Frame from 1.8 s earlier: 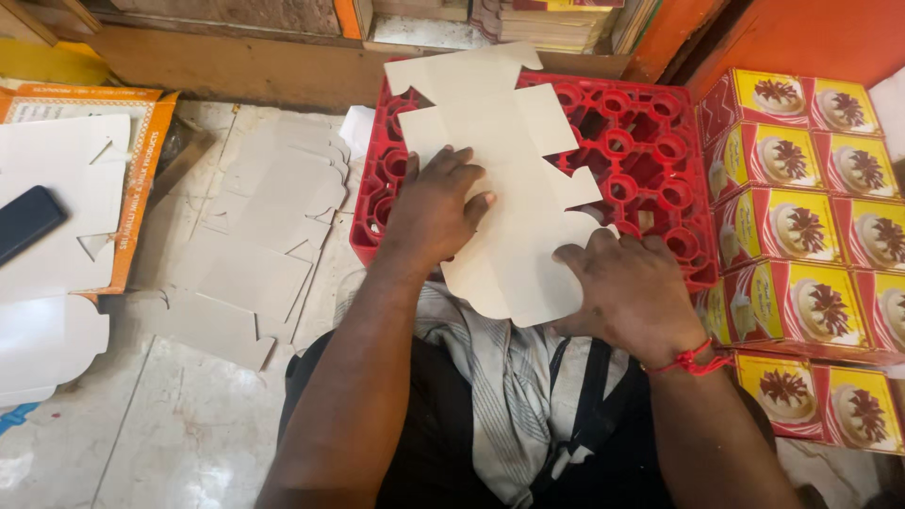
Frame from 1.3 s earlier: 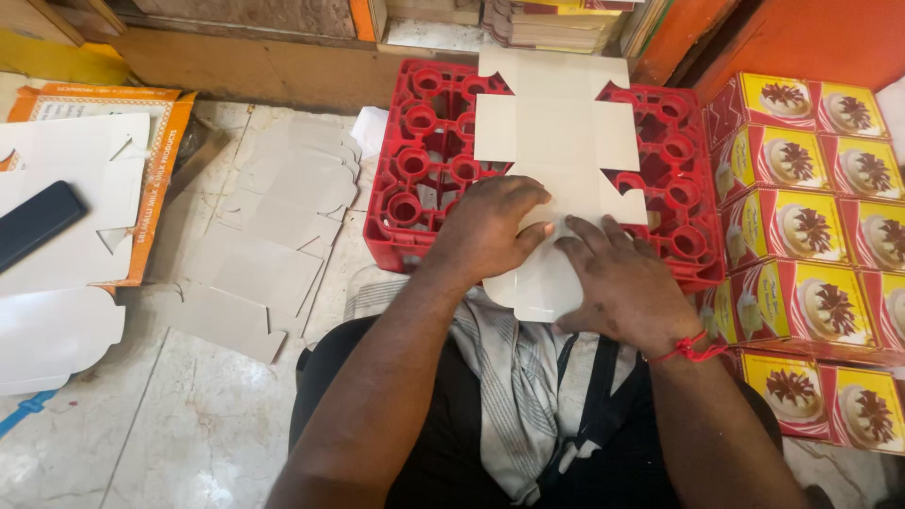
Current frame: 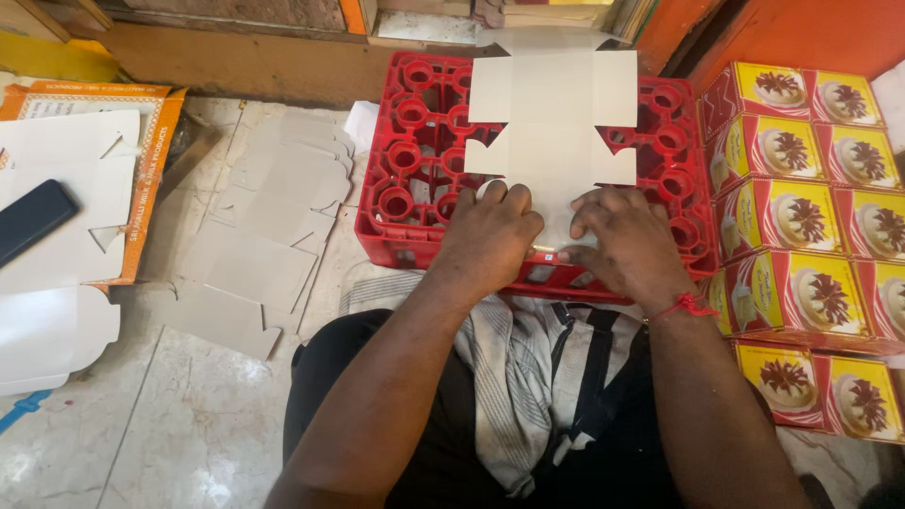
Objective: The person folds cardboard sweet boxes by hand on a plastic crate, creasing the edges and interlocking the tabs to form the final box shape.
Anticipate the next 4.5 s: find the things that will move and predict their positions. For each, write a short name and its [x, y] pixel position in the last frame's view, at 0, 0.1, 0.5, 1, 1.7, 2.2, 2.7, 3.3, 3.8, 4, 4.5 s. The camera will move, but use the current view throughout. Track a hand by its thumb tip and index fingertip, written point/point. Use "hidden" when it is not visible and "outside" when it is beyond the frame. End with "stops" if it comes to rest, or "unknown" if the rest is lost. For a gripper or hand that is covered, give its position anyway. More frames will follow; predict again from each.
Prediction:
die-cut cardboard sweet box blank: [552, 153] [552, 152] [548, 148] [540, 152] [532, 147] [508, 154] [511, 166] [424, 174] [427, 188] [424, 197] [416, 196]
left hand: [521, 239]/[524, 235] [523, 236]/[528, 231] [546, 241]/[550, 233] [569, 231]/[526, 221] [568, 239]/[525, 231] [522, 227]/[518, 214] [529, 249]/[551, 217] [514, 226]/[512, 219] [530, 219]/[519, 218] [530, 214]/[514, 206] [513, 214]/[496, 180]
right hand: [563, 261]/[579, 234] [565, 261]/[578, 235] [570, 246]/[579, 216] [590, 210]/[597, 222] [629, 212]/[638, 203] [637, 233]/[635, 222] [679, 198]/[689, 191] [576, 249]/[575, 214] [583, 230]/[584, 209] [576, 227]/[584, 204] [515, 284]/[530, 214]

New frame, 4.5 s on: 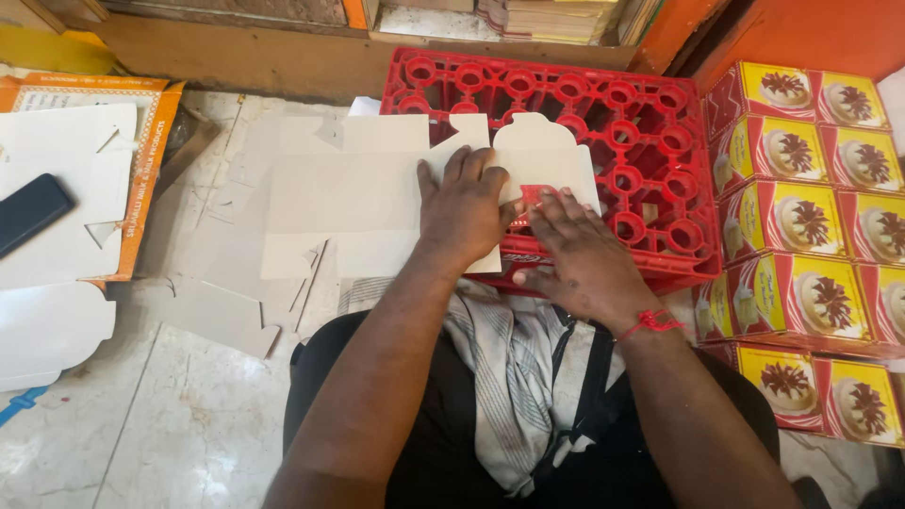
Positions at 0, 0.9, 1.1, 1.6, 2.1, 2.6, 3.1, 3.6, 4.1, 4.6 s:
die-cut cardboard sweet box blank: [417, 191] [449, 175] [457, 178] [462, 174] [469, 181] [472, 181] [479, 179] [503, 179] [507, 179] [524, 177]
left hand: [516, 210]/[498, 174] [508, 279]/[503, 224] [505, 245]/[510, 235] [515, 213]/[505, 178] [516, 216]/[493, 186] [493, 220]/[476, 176] [489, 219]/[483, 181] [515, 219]/[511, 181] [517, 217]/[510, 177] [514, 250]/[504, 206]
right hand: [518, 280]/[533, 209] [523, 292]/[533, 207] [532, 277]/[547, 208] [524, 281]/[539, 211] [516, 290]/[534, 208] [524, 288]/[536, 210] [522, 284]/[542, 203] [521, 279]/[538, 208] [548, 272]/[573, 198] [550, 263]/[554, 204]

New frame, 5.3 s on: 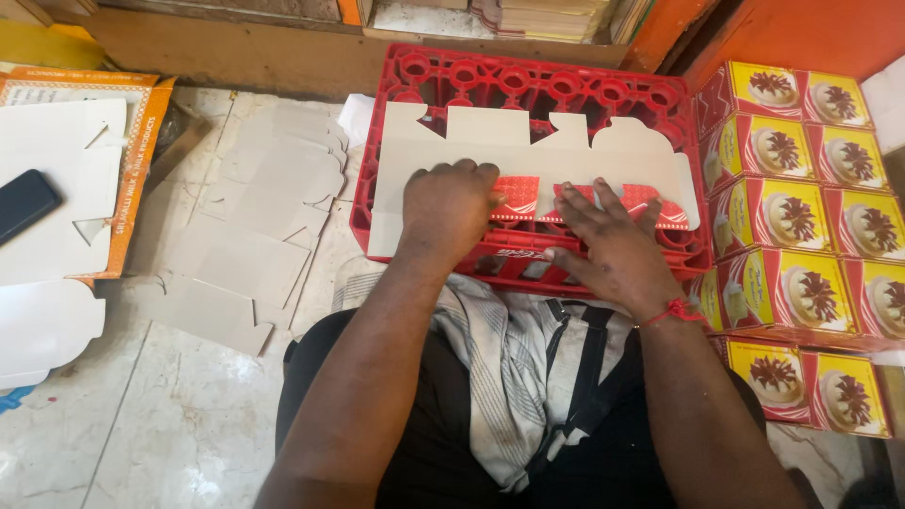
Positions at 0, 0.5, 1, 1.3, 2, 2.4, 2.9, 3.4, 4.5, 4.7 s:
die-cut cardboard sweet box blank: [530, 170] [562, 179] [563, 183] [568, 181] [591, 176] [600, 175] [605, 177] [609, 186] [607, 182] [601, 172]
left hand: [502, 199]/[482, 188] [515, 196]/[500, 175] [485, 203]/[457, 156] [494, 215]/[462, 162] [483, 279]/[478, 196] [482, 229]/[479, 222] [476, 200]/[480, 181] [503, 228]/[504, 216] [526, 218]/[507, 214] [537, 240]/[504, 224]
right hand: [551, 258]/[556, 204] [501, 285]/[522, 203] [522, 276]/[529, 212] [522, 283]/[541, 211] [521, 267]/[544, 199] [530, 260]/[554, 199] [534, 256]/[556, 200] [553, 226]/[563, 214] [560, 215]/[572, 220] [552, 221]/[563, 214]

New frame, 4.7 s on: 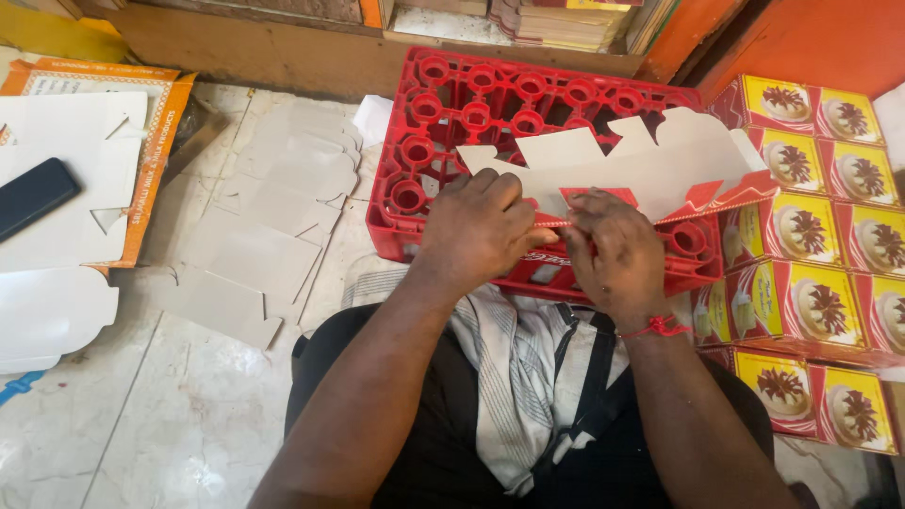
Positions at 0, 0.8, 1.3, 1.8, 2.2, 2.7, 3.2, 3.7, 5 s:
die-cut cardboard sweet box blank: [615, 178] [582, 172] [570, 201] [568, 173] [625, 199] [625, 197] [619, 143] [615, 158] [615, 157]
left hand: [550, 243]/[518, 227] [511, 191]/[498, 157] [531, 227]/[510, 151] [571, 264]/[549, 235] [533, 265]/[550, 242] [538, 208]/[522, 193] [529, 174]/[520, 143] [502, 177]/[493, 131] [556, 242]/[539, 184]
right hand: [565, 226]/[576, 219] [692, 222]/[718, 202] [565, 278]/[553, 243] [564, 250]/[581, 218] [569, 262]/[579, 230] [565, 230]/[571, 217] [525, 233]/[543, 175] [527, 235]/[549, 184] [579, 246]/[583, 203]

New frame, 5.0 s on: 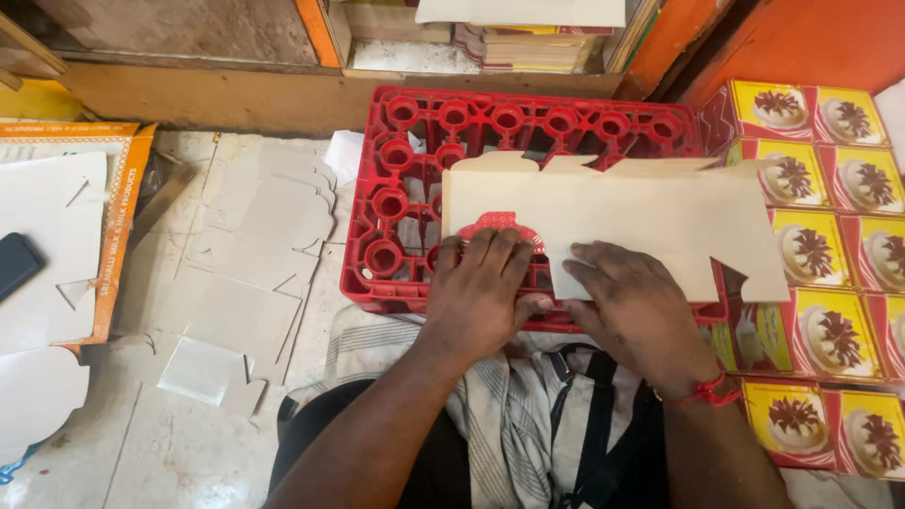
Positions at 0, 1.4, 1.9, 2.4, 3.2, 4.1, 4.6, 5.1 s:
die-cut cardboard sweet box blank: [605, 212] [592, 217] [585, 217] [559, 223] [554, 227] [552, 221] [550, 221] [476, 232]
left hand: [548, 306]/[525, 244] [558, 318]/[533, 258] [556, 327]/[526, 260] [558, 323]/[529, 269] [552, 321]/[533, 264] [548, 324]/[528, 264] [546, 320]/[526, 262] [560, 330]/[544, 272]
right hand: [573, 307]/[574, 261] [561, 315]/[558, 244] [561, 318]/[584, 248] [553, 326]/[563, 256] [609, 263]/[614, 243] [556, 316]/[558, 251] [606, 297]/[616, 248] [619, 339]/[612, 282]

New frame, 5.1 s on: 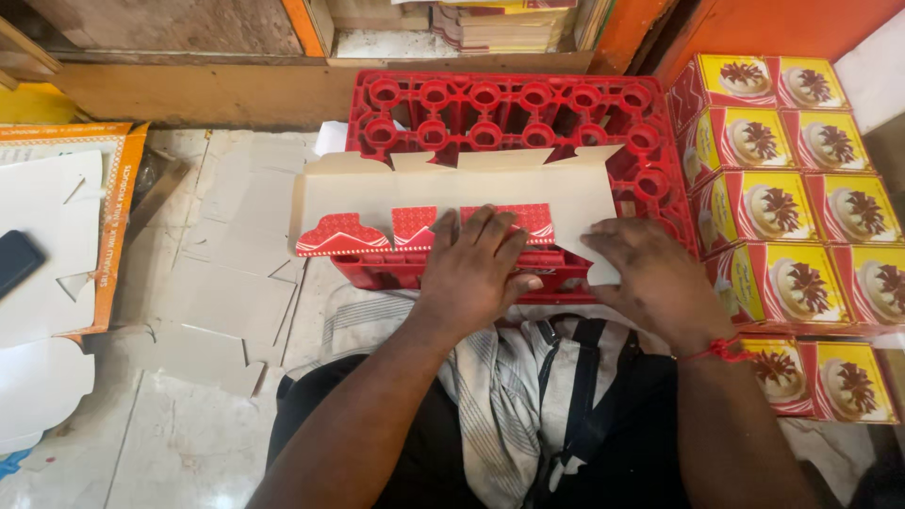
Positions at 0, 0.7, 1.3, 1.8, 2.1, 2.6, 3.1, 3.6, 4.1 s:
die-cut cardboard sweet box blank: [455, 198] [454, 200] [453, 196] [464, 192] [512, 186] [535, 179] [486, 188] [550, 267] [547, 285]
left hand: [539, 285]/[521, 230] [538, 275]/[520, 235] [537, 272]/[531, 236] [520, 271]/[514, 238] [403, 215]/[371, 185] [407, 234]/[419, 221] [446, 168]/[424, 131] [530, 260]/[525, 198] [535, 276]/[529, 216]
right hand: [597, 292]/[586, 238] [586, 242]/[600, 217] [545, 301]/[553, 233] [574, 276]/[595, 217] [606, 243]/[659, 190] [598, 248]/[642, 190] [469, 349]/[494, 338] [516, 297]/[509, 288] [539, 379]/[529, 364]

